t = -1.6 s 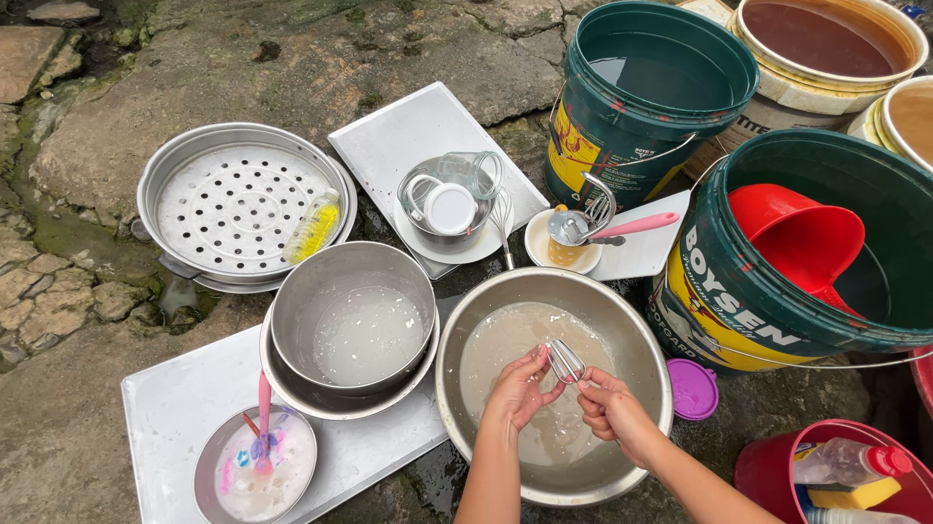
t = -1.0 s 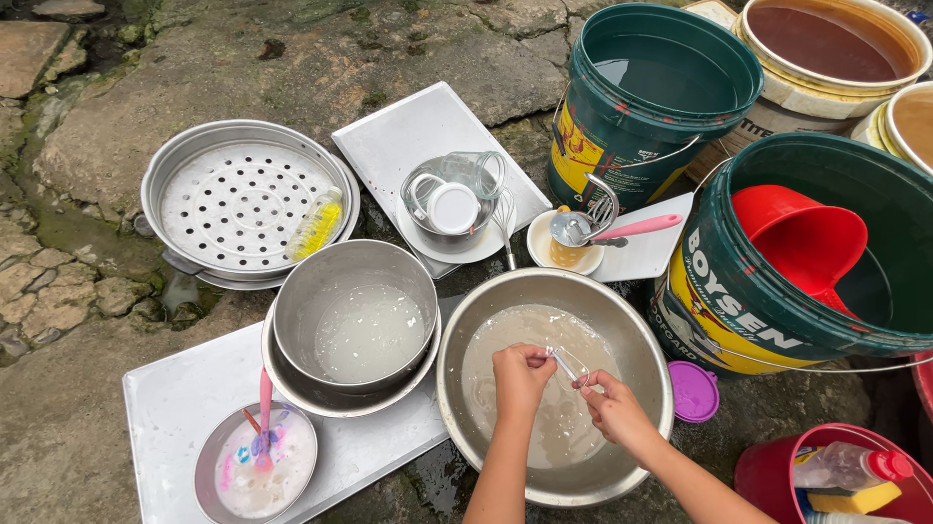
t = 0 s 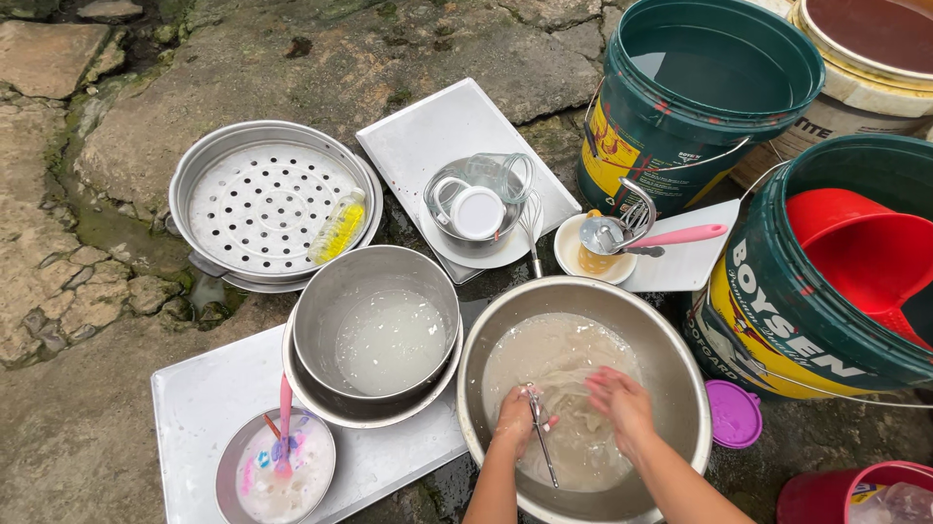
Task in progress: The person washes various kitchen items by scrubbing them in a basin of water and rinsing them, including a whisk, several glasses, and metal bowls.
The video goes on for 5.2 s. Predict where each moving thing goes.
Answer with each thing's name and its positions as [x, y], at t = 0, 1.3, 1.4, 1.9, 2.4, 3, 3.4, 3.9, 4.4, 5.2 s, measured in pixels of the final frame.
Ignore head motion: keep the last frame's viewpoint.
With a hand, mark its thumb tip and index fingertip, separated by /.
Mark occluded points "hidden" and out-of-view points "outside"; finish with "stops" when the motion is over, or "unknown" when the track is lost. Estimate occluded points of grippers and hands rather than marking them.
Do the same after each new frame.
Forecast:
metal mixer beater: [539, 425] [569, 410] [558, 407] [547, 414] [566, 360] [560, 369] [565, 374] [573, 381] [609, 387] [591, 392]
left hand: [528, 389]/[541, 393] [564, 392]/[563, 386] [565, 392]/[562, 392] [534, 382]/[548, 379] [537, 368]/[543, 359] [553, 378]/[560, 380] [560, 384]/[562, 382] [557, 368]/[557, 368] [599, 398]/[595, 395] [574, 379]/[575, 375]
right hand: [611, 376]/[601, 371] [578, 392]/[566, 401] [578, 386]/[564, 401] [610, 415]/[615, 401] [570, 379]/[566, 386] [565, 393]/[567, 410] [572, 400]/[580, 420] [581, 405]/[590, 427] [615, 388]/[613, 392] [598, 385]/[588, 391]

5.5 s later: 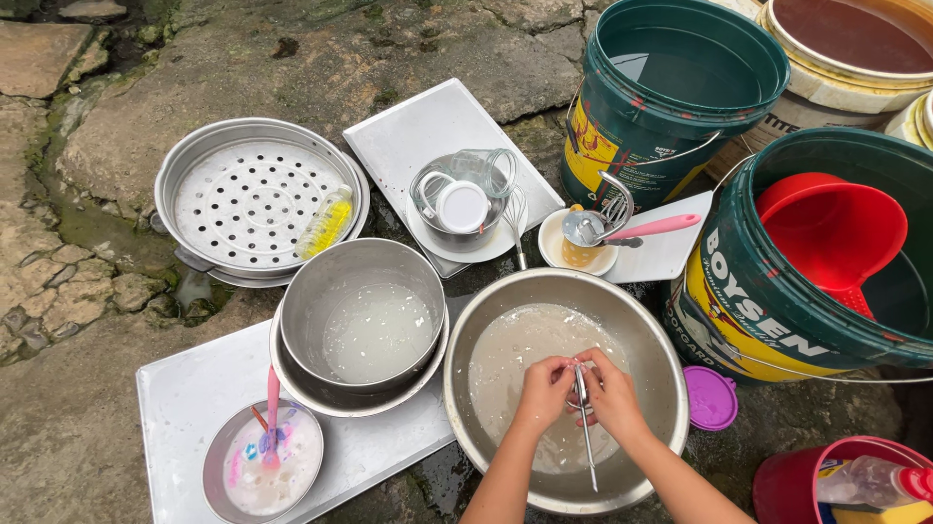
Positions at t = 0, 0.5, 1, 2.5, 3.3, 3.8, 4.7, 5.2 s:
metal mixer beater: [583, 399] [549, 417] [534, 413] [616, 207] stops
small metal utensil: hidden hidden hidden hidden [519, 404] [542, 435] [483, 224] [492, 228]
left hand: [571, 369]/[575, 365] [540, 387]/[544, 393] [527, 381]/[536, 381] [489, 337]/[498, 337] [510, 376]/[501, 394] [526, 380]/[520, 358] [500, 395]/[497, 362] [485, 372]/[478, 348]
right hand: [584, 370]/[572, 357] [582, 383]/[571, 385] [556, 370]/[552, 370] [643, 178]/[642, 169] [517, 409]/[508, 391] [553, 382]/[547, 367] [493, 223]/[488, 221] [559, 262]/[553, 257]

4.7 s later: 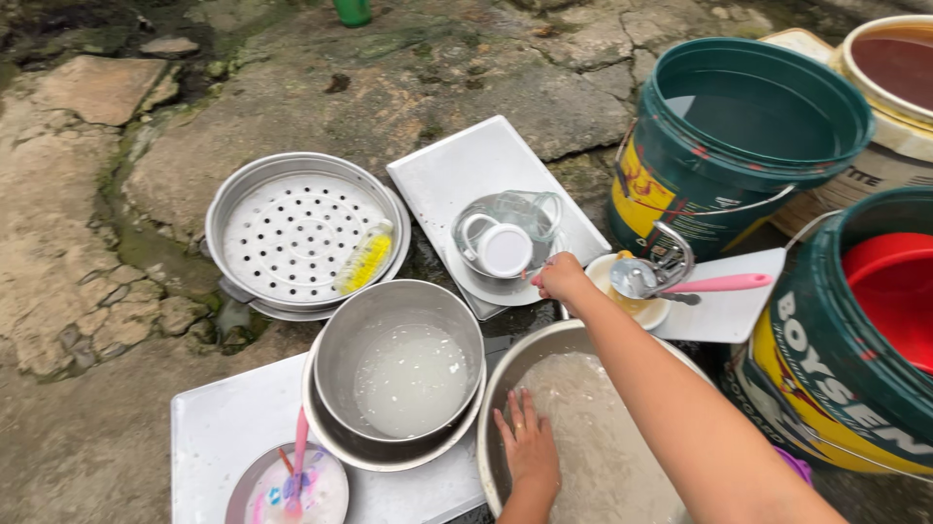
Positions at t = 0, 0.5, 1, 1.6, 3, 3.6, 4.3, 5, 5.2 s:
round straight-sided metal pan: [398, 361] [398, 361] [398, 361] [404, 346] [605, 398] [644, 436] [576, 397] [568, 412] [567, 410]
left hand: [543, 463]/[540, 424] [529, 437]/[522, 408] [578, 426]/[560, 410] [443, 390]/[455, 375] [537, 462]/[508, 395] [686, 518]/[679, 491] [663, 475]/[660, 494] [589, 461]/[579, 431] [627, 486]/[631, 465]
right hand: [541, 273]/[536, 270] [612, 320]/[606, 313] [574, 433]/[560, 421] [566, 408]/[553, 404] [598, 446]/[586, 440] [704, 507]/[723, 477] [665, 438]/[651, 352] [622, 349]/[604, 317] [611, 349]/[595, 317]

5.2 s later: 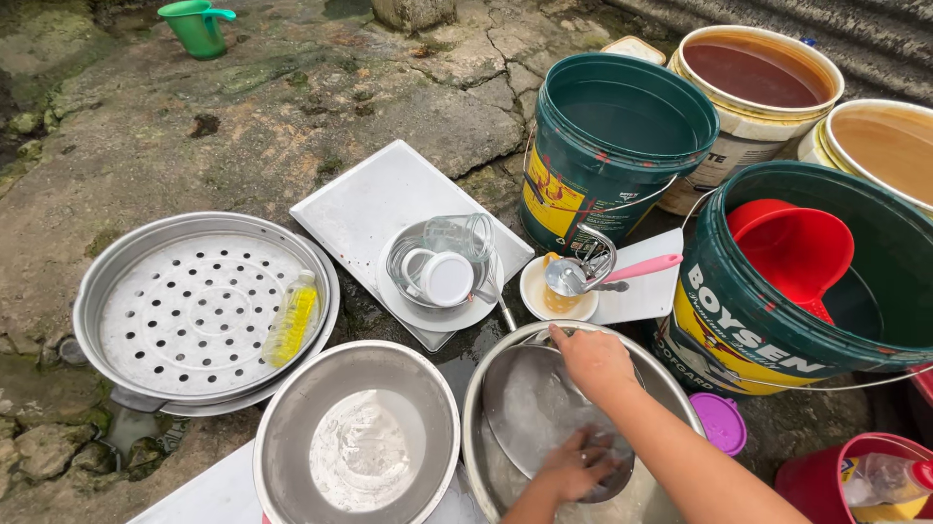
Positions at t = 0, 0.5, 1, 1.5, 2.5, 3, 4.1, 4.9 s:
round straight-sided metal pan: [557, 418] [557, 416] [568, 420] [558, 425] [604, 403] [588, 396] [600, 388] [608, 391]
large metal spoon: [609, 287] [609, 287] [609, 287] [609, 287] [609, 287] [609, 287] [618, 286] [632, 340]
left hand: [613, 467]/[607, 446] [587, 458]/[575, 441] [631, 466]/[623, 450] [618, 461]/[601, 456] [568, 377]/[589, 331] [567, 372]/[595, 328] [551, 365]/[572, 313] [570, 354]/[597, 316]
right hand: [577, 350]/[555, 325] [592, 363]/[569, 324] [592, 370]/[572, 328] [570, 361]/[548, 333] [619, 427]/[605, 397] [612, 356]/[609, 355] [664, 293]/[657, 296] [681, 395]/[647, 349]

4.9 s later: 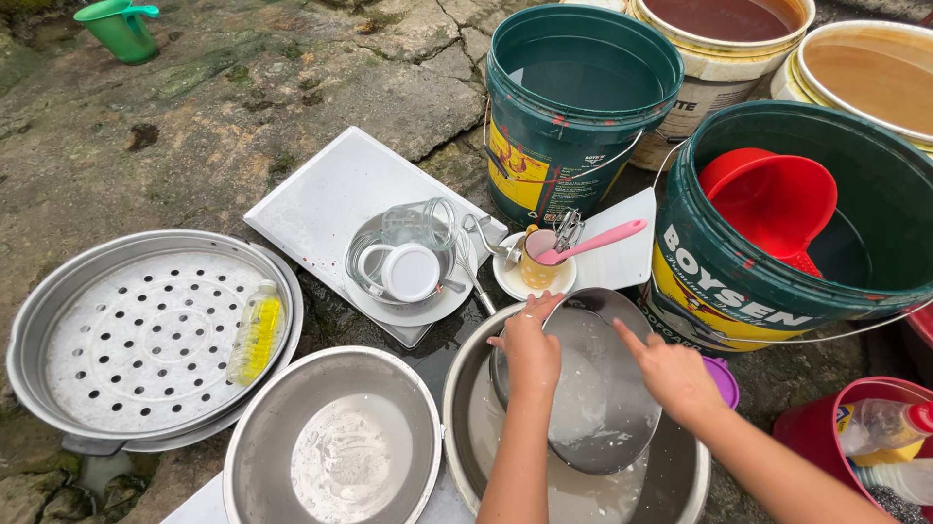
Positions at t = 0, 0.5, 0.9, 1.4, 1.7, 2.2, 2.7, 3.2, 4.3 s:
round straight-sided metal pan: [580, 380] [583, 386] [584, 378] [584, 376] [585, 377] [589, 378] [590, 368] [589, 369] [598, 401]
large metal spoon: [608, 316] [620, 350] [613, 333] [603, 305] [604, 320] [601, 303] [582, 301] [591, 312] [640, 426]
left hand: [538, 345]/[563, 299] [563, 335]/[585, 297] [563, 324]/[584, 289] [566, 323]/[585, 291] [564, 322]/[583, 287] [555, 317]/[578, 284] [534, 307]/[553, 277] [545, 309]/[564, 280] [577, 347]/[605, 311]
right hand: [662, 372]/[623, 325] [672, 368]/[631, 326] [673, 359]/[630, 316] [666, 355]/[625, 312] [666, 353]/[620, 319] [669, 348]/[623, 309] [649, 333]/[600, 297] [651, 330]/[599, 305] [675, 444]/[650, 414]

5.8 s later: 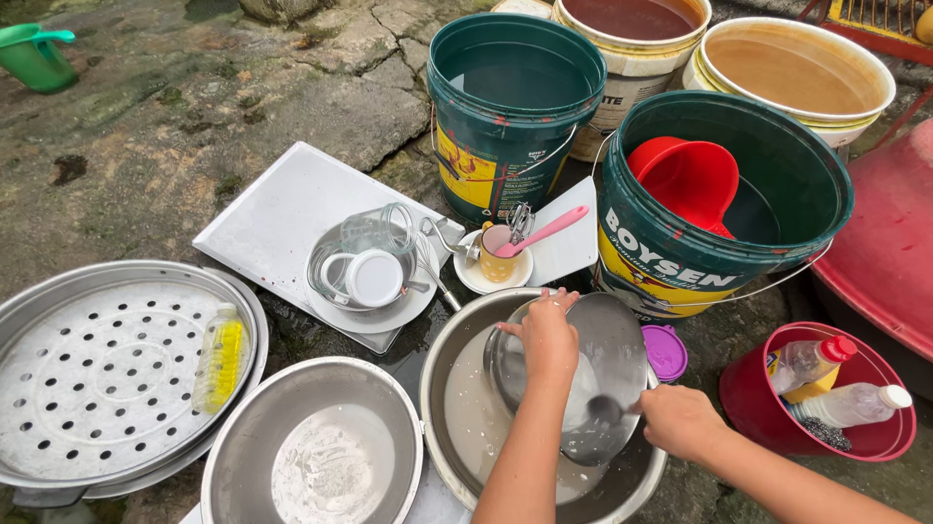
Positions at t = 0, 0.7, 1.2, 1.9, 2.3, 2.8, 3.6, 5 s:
round straight-sided metal pan: [571, 377] [570, 381] [557, 365] [538, 375] [548, 365] [541, 376] [545, 366] [565, 373]
large metal spoon: [615, 410] [594, 401] [545, 422] [510, 327] [504, 324] [516, 326] [503, 325] [551, 321]
left hand: [558, 328]/[577, 297] [546, 333]/[568, 301] [511, 321]/[532, 286] [468, 333]/[480, 306] [477, 325]/[488, 299] [480, 393]/[459, 345] [475, 364]/[460, 336] [494, 361]/[484, 334]
right hand: [651, 430]/[625, 423] [634, 422]/[607, 414] [593, 427]/[568, 416] [539, 315]/[538, 312] [536, 314]/[536, 316] [538, 326]/[537, 326] [539, 311]/[538, 309] [561, 312]/[564, 302]

